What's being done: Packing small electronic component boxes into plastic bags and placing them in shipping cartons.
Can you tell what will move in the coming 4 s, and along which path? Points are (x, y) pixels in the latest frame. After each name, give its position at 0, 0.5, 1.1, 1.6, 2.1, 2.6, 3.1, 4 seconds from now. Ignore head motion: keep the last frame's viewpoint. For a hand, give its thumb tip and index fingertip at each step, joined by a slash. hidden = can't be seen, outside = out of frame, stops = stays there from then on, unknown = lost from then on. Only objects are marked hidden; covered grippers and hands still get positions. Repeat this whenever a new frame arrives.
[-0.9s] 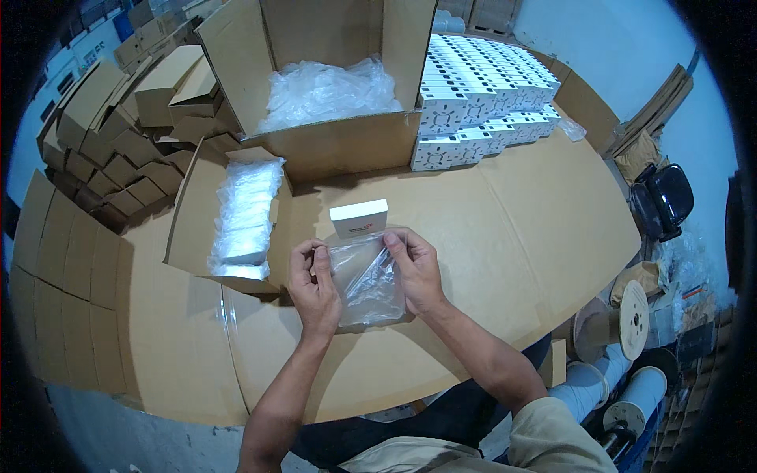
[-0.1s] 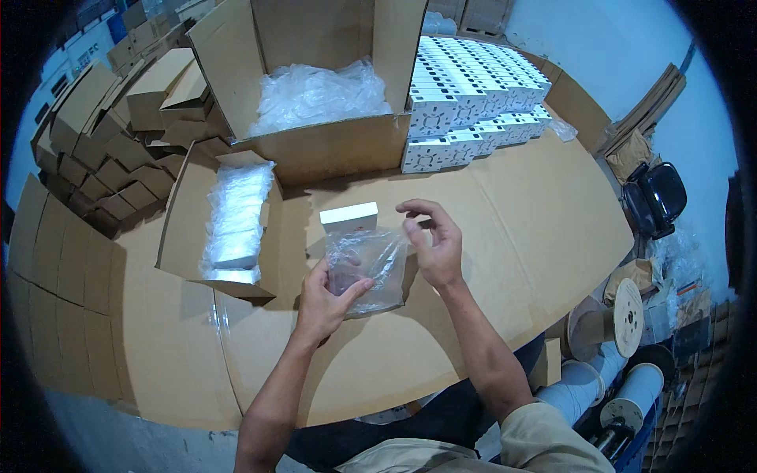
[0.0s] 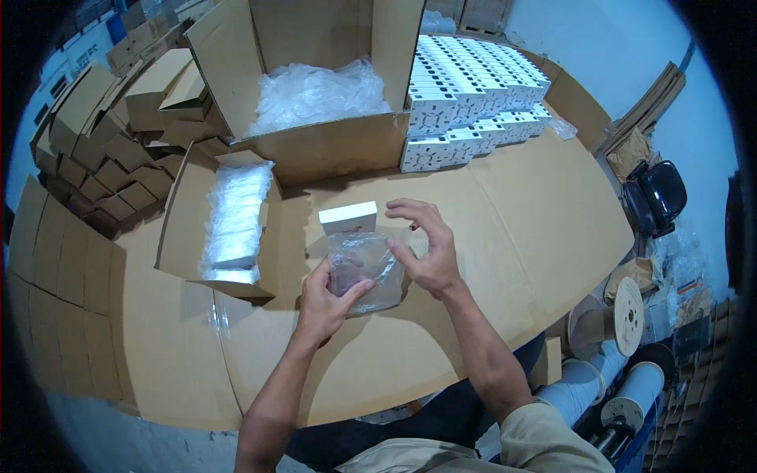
clear plastic bag: (365, 272) (359, 273) (358, 274) (362, 267) (357, 265) (357, 266) stops
small white box with red logo: (349, 220) (349, 220) (349, 220) (349, 220) (348, 218) (373, 179) (363, 209) (352, 241)
left hand: (371, 284)/(358, 265) (363, 280)/(347, 259) (370, 290)/(352, 261) (369, 290)/(348, 256) (368, 286)/(347, 258) (365, 287)/(345, 256) (363, 286)/(341, 252) (339, 252)/(341, 251)
right hand: (393, 238)/(395, 215) (381, 254)/(381, 244) (363, 270)/(361, 259) (405, 197)/(393, 190) (375, 224)/(368, 205) (402, 197)/(408, 189) (399, 203)/(403, 198) (383, 218)/(383, 212)

